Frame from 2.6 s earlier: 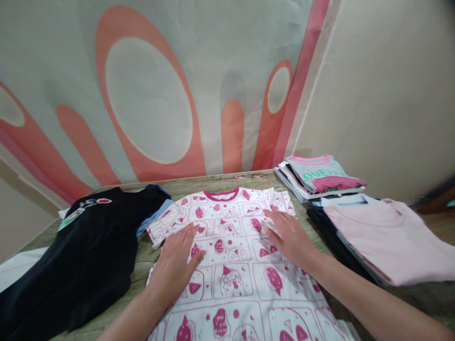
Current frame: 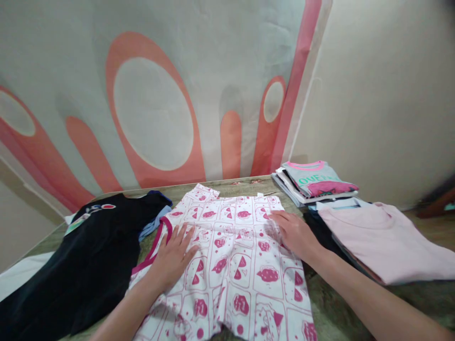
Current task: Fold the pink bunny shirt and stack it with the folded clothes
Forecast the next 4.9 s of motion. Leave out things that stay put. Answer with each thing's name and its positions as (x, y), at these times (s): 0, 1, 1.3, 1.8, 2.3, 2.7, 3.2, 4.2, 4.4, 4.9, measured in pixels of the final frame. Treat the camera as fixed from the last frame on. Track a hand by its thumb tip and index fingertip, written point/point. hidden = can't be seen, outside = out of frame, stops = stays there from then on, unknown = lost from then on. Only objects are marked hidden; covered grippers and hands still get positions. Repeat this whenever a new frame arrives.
white T-shirt with pink cartoon print: (227, 260) (228, 255) (229, 259) (225, 256) (202, 250) (227, 260) (229, 259) (223, 245) (221, 245) (225, 246)
left hand: (196, 248)/(195, 229) (182, 248)/(186, 229) (158, 326)/(175, 278) (140, 288)/(151, 282) (171, 136)/(184, 135) (234, 176)/(240, 172) (185, 221)/(180, 208) (172, 201)/(161, 192) (170, 195)/(163, 182) (212, 206)/(208, 197)
right hand: (279, 228)/(265, 220) (275, 231)/(263, 223) (286, 273)/(278, 263) (285, 282)/(280, 285) outside/(252, 316) (276, 272)/(286, 282) (274, 238)/(265, 239) (281, 192)/(281, 188) (272, 191)/(270, 182) (264, 207)/(255, 204)

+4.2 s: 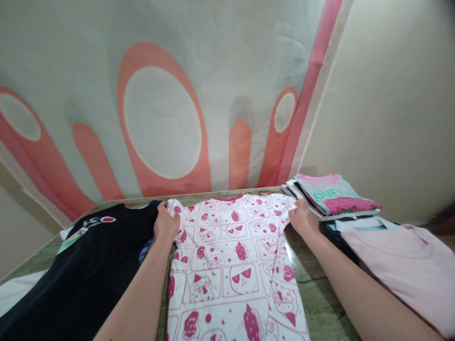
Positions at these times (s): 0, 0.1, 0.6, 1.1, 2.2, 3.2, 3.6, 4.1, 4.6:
white T-shirt with pink cartoon print: (232, 267) (231, 268) (234, 268) (234, 278) (241, 283) (238, 270) stops
left hand: (177, 214)/(166, 204) (176, 209)/(169, 194) (220, 221)/(215, 210) (176, 255)/(169, 258) outside/(145, 305) (224, 211)/(222, 202) (212, 210)/(208, 202) (210, 209)/(207, 201) (227, 225)/(225, 215)
right hand: (295, 207)/(295, 203) (286, 207)/(283, 197) (279, 225)/(267, 221) (312, 286)/(299, 292) (288, 289)/(273, 274) (238, 208)/(239, 199) unknown

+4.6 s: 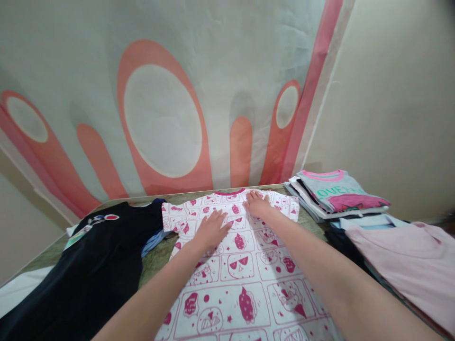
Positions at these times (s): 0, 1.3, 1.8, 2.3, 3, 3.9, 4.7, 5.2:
left hand: (227, 223)/(225, 213) (236, 228)/(243, 220) (248, 222)/(255, 211) (257, 221)/(260, 208) (212, 210)/(206, 202) (208, 208)/(201, 201) (211, 209)/(209, 201) (222, 254)/(227, 236)
right hand: (243, 203)/(245, 195) (214, 295)/(202, 267) (231, 330)/(212, 310) unknown

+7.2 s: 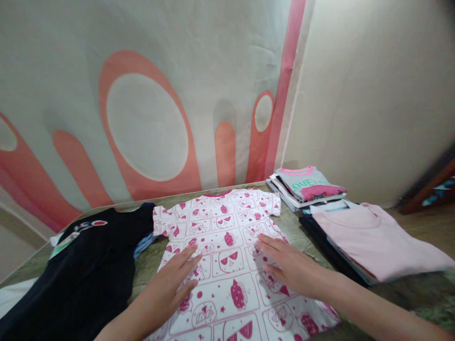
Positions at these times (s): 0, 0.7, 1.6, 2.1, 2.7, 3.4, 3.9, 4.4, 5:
left hand: (194, 282)/(203, 257) (199, 225)/(194, 214) (204, 227)/(202, 215) (207, 210)/(207, 206) (200, 209)/(197, 202) (206, 203)/(206, 200) (207, 204)/(203, 198) (207, 204)/(201, 197) (205, 208)/(200, 201)
right hand: (265, 268)/(254, 244) (244, 215)/(245, 205) (243, 215)/(242, 206) (230, 209)/(231, 206) (237, 201)/(240, 195) (236, 200)/(233, 197) (229, 200)/(231, 193) (231, 199)/(234, 191) (231, 200)/(237, 192)

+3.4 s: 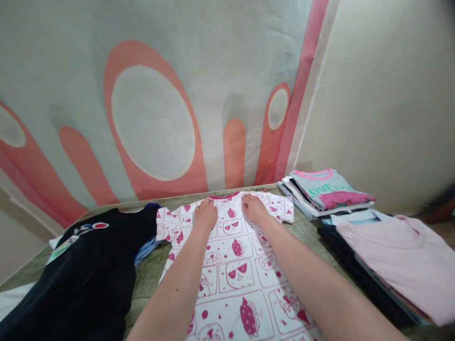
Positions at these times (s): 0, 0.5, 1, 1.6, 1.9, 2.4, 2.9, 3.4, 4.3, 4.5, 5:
left hand: (213, 206)/(212, 201) (213, 207)/(209, 199) (213, 206)/(206, 198) (211, 210)/(206, 202) (212, 214)/(206, 204) (209, 227)/(203, 215) (212, 248)/(208, 230) (196, 268)/(197, 247) (209, 274)/(206, 243) (214, 240)/(211, 223) (210, 240)/(208, 225)
right hand: (245, 203)/(241, 199) (237, 202)/(239, 195) (239, 201)/(243, 193) (240, 202)/(246, 193) (238, 207)/(242, 196) (242, 218)/(243, 207) (251, 246)/(249, 228) (267, 262)/(260, 241) (252, 267)/(248, 240) (242, 241)/(243, 223) (248, 238)/(247, 222)

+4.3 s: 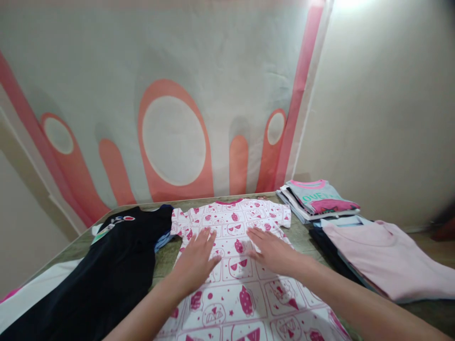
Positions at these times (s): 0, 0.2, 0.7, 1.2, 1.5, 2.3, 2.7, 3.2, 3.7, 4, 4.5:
left hand: (216, 259)/(215, 236) (221, 235)/(218, 222) (217, 236)/(215, 224) (216, 235)/(214, 223) (223, 243)/(226, 229) (224, 246)/(228, 232) (223, 243)/(228, 241) (221, 240)/(227, 238) (221, 243)/(224, 233) (223, 244)/(226, 232) (218, 238)/(223, 236)
right hand: (251, 254)/(248, 235) (244, 236)/(245, 222) (249, 235)/(248, 222) (257, 237)/(254, 224) (253, 248)/(247, 231) (254, 247)/(245, 234) (255, 244)/(248, 242) (257, 238)/(250, 236) stops

